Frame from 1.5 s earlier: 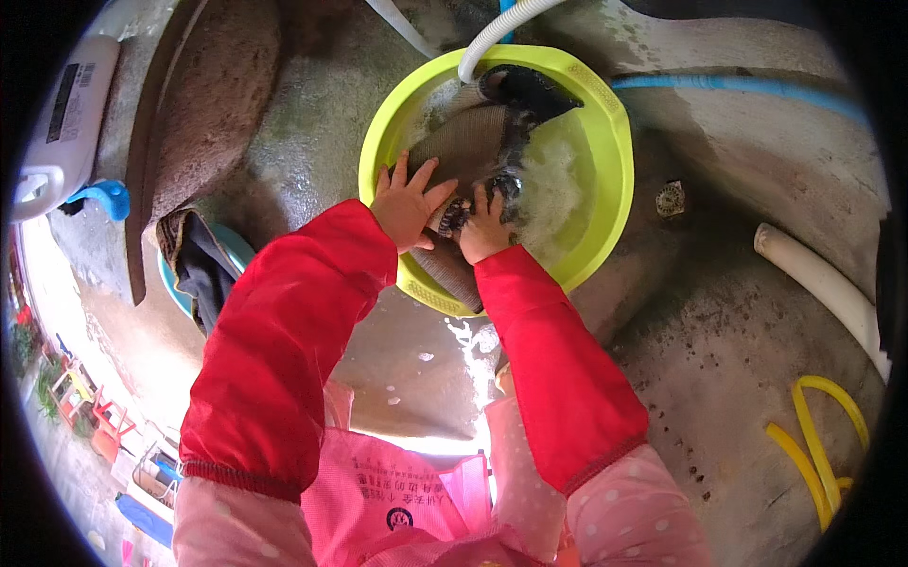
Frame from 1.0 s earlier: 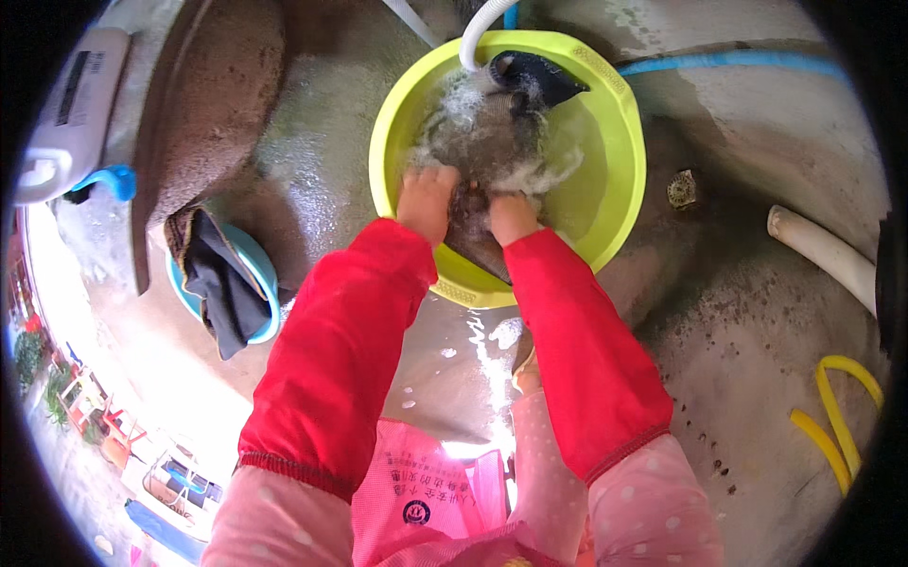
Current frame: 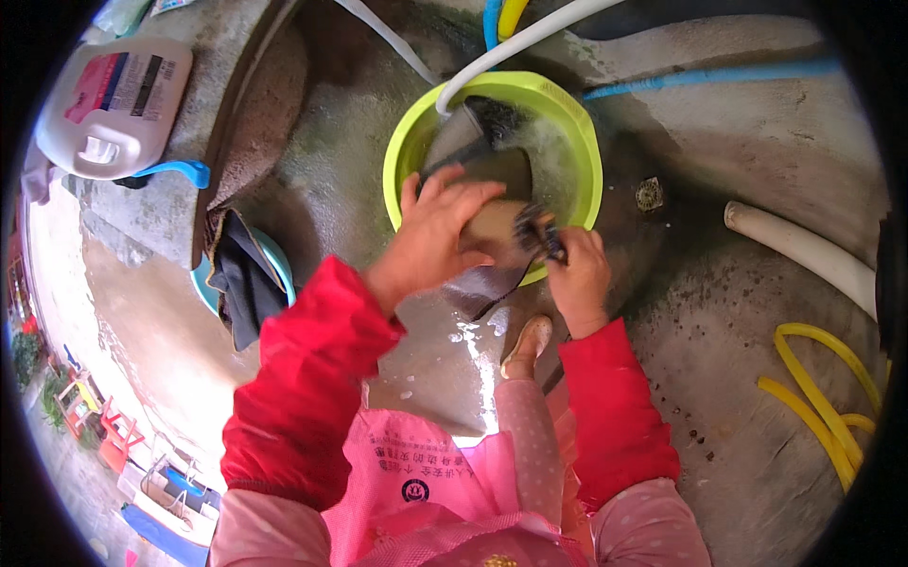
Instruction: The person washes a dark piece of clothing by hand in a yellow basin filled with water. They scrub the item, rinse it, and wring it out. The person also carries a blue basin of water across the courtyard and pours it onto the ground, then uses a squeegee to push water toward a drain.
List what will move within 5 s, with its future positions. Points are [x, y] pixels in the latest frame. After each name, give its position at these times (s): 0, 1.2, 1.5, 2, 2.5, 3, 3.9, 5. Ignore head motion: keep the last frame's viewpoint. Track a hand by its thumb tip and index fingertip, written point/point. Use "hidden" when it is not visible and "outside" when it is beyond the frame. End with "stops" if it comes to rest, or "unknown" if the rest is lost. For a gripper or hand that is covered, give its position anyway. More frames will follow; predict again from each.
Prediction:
brown and gray striped mat: [485, 206] [476, 188] [476, 189] [460, 173] [465, 177] [466, 171] [460, 347] [501, 417]
left hand: [478, 260]/[498, 190] [461, 223]/[434, 167] [486, 269]/[503, 236] [453, 236]/[470, 213] [445, 237]/[465, 219] [446, 226]/[466, 207] [422, 433]/[452, 407] [514, 512]/[520, 485]
right hand: [554, 257]/[558, 239] [490, 224]/[491, 195] [502, 273]/[493, 240] [491, 259]/[482, 222] [498, 256]/[487, 227] [488, 228]/[485, 210] [514, 426]/[499, 404] [545, 475]/[524, 436]

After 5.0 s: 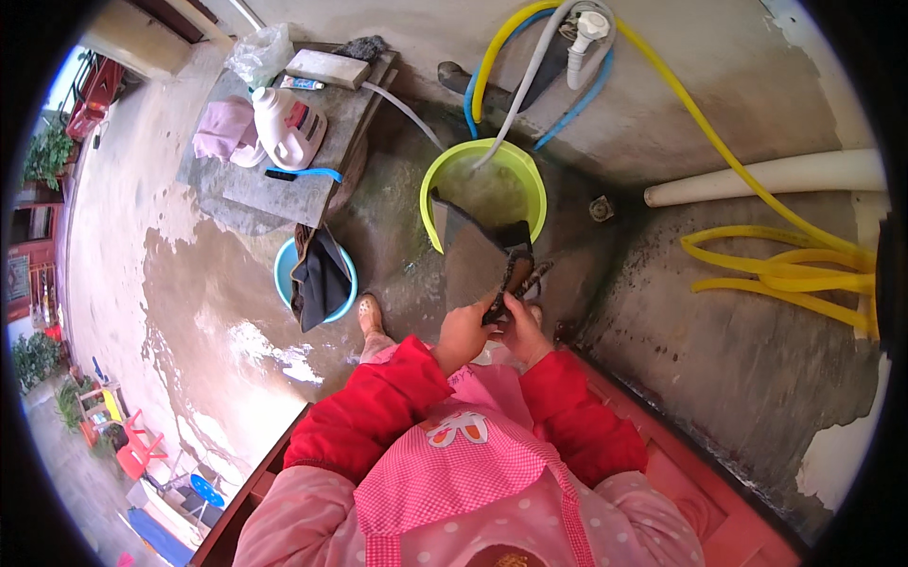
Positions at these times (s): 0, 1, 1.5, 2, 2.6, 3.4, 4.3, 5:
brown and gray striped mat: [480, 255] [521, 260] [575, 219] [498, 203] [482, 200] [474, 182] [514, 223] [506, 279]
right hand: [509, 297]/[499, 290] [566, 277]/[565, 266] [638, 210]/[627, 197] [537, 207]/[544, 202] [492, 240]/[493, 239] [487, 213]/[481, 209] [566, 257]/[564, 237] [605, 340]/[574, 316]

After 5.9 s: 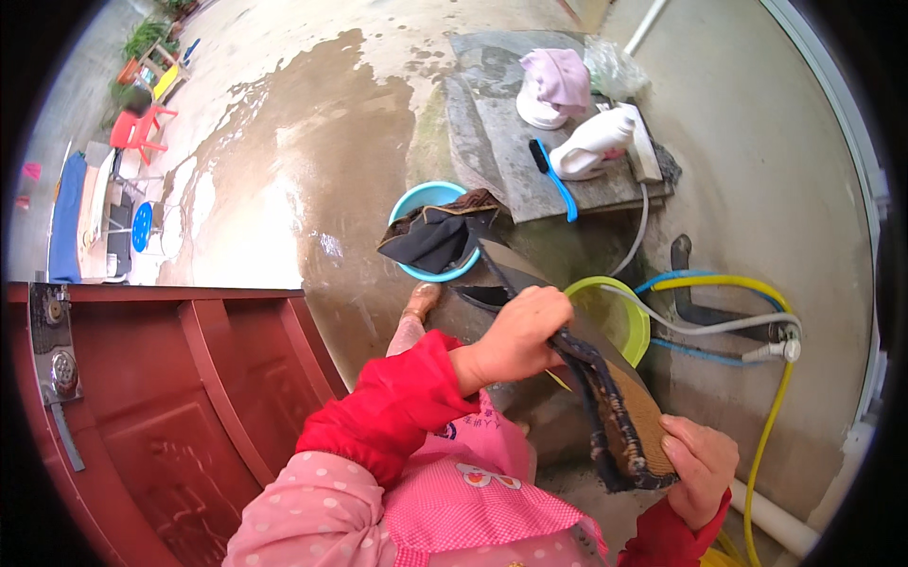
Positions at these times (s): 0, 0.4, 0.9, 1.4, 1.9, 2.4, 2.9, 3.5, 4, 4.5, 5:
brown and gray striped mat: [589, 361] [467, 259] [378, 217] [343, 216] [333, 167] [384, 163] [366, 172] stops
dark brown mat with black backing: [440, 234] [440, 234] [440, 234] [440, 234] [440, 234] [440, 234] [440, 234] [440, 238] [486, 325] [584, 398] [579, 340]
left hand: [569, 354]/[562, 329] [403, 224]/[396, 193] [334, 181]/[330, 168] [315, 175]/[313, 162] [312, 126]/[315, 116] [331, 192]/[319, 180] [327, 170]/[314, 174] [403, 246]/[402, 261] [445, 284]/[452, 276] [572, 433]/[593, 422] [570, 323]/[556, 300]
right hand: [665, 454]/[667, 443] [473, 248]/[458, 230] [359, 152]/[340, 131] [337, 163]/[331, 144] [327, 152]/[321, 123] [364, 163]/[371, 152] [348, 157]/[351, 148] [460, 231]/[477, 233] [532, 372]/[535, 360] [596, 450]/[594, 435] [603, 367]/[603, 370]

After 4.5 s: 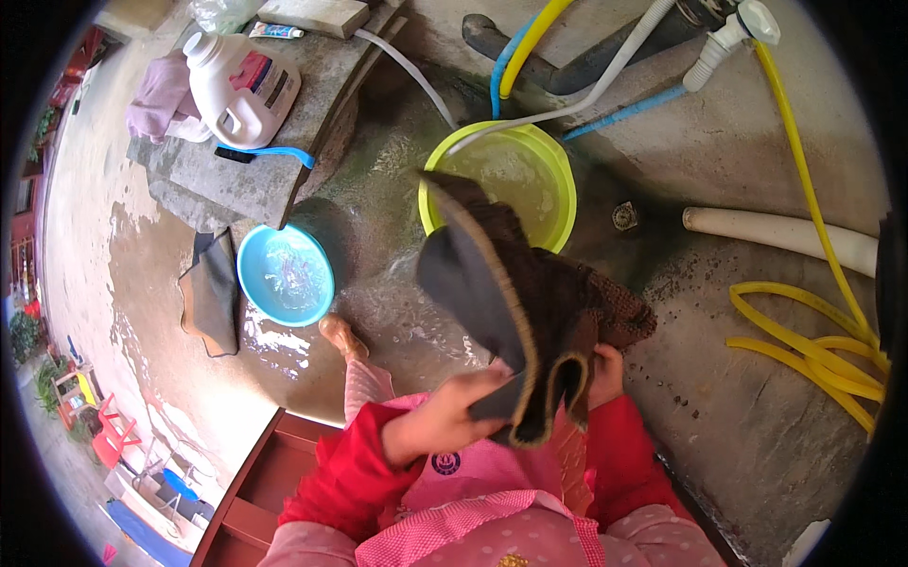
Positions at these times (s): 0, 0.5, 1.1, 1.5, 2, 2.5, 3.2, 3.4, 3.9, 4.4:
dark brown mat with black backing: [525, 305] [489, 219] [483, 225] [465, 204] [490, 223] [522, 227] [487, 208] [484, 202] [515, 223] [573, 267]
left hand: [503, 421]/[520, 387] [438, 237]/[410, 225] [474, 278]/[468, 246] [463, 252]/[455, 236] [479, 300]/[469, 290] [541, 304]/[541, 278] [484, 264]/[477, 227] [488, 262]/[484, 234] [524, 286]/[503, 240] [519, 257]/[503, 232]
right hand: [594, 346]/[578, 328] [532, 227]/[537, 226] [492, 238]/[494, 227] [476, 234]/[481, 217] [490, 300]/[492, 255] [568, 261]/[573, 240] [508, 242]/[501, 205] [511, 225]/[504, 202] [563, 257]/[566, 233] [654, 295]/[664, 273]

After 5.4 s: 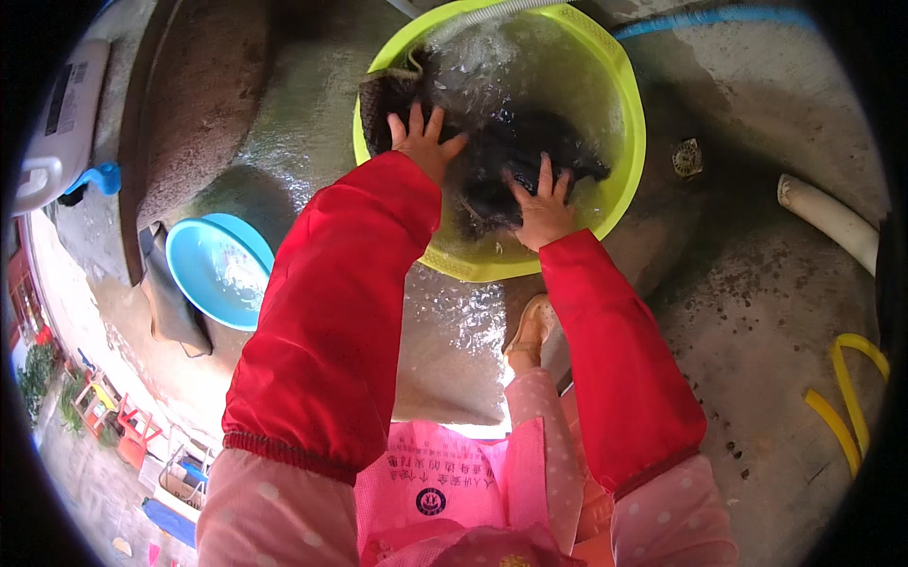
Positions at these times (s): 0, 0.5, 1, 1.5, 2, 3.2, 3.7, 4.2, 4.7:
dark brown mat with black backing: [490, 149] [471, 153] [469, 220] [487, 296] hidden hidden [182, 305] stops
blue plastic basin: [220, 271] [220, 271] [220, 271] [220, 271] [220, 271] [220, 271] [220, 271] [266, 239] [278, 303]
left hand: [439, 167]/[459, 134] [434, 175]/[440, 165] [451, 412]/[409, 362] outside unknown
right hand: [509, 230]/[506, 176] [519, 213]/[519, 187] [490, 391]/[502, 349] outside unknown

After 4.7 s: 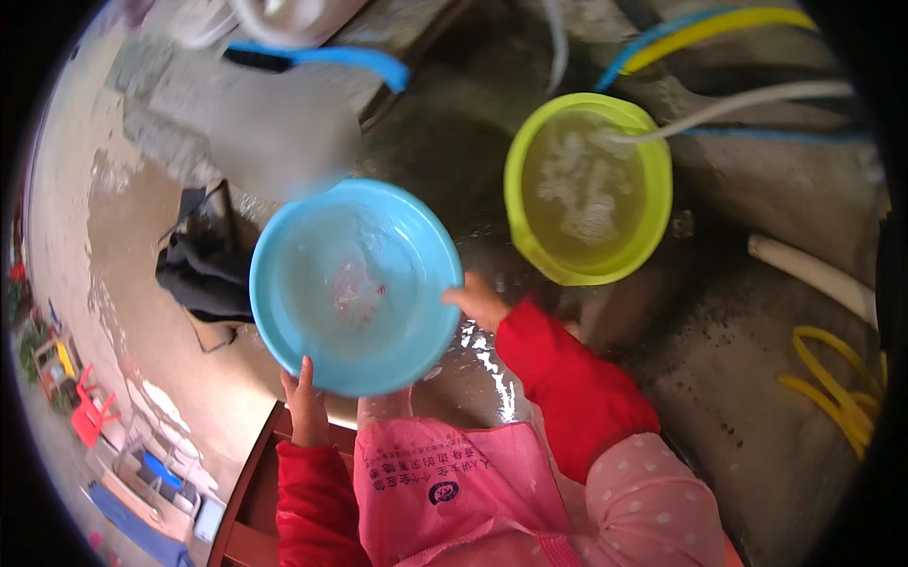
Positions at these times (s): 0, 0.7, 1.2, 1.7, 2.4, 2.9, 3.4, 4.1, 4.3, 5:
blue plastic basin: [356, 286] [574, 219] [576, 239] [575, 197] [564, 214] [568, 211] [595, 228] [368, 425] [163, 397] hidden
left hand: [308, 362]/[295, 356] [538, 267]/[529, 249] [542, 269]/[539, 264] [550, 186]/[521, 150] [520, 158]/[514, 148] [505, 202]/[487, 169] [527, 265]/[508, 240] [263, 539]/[249, 517] [151, 516]/[148, 495] unknown
right hand: [448, 296]/[440, 291] [741, 240]/[750, 216] unknown

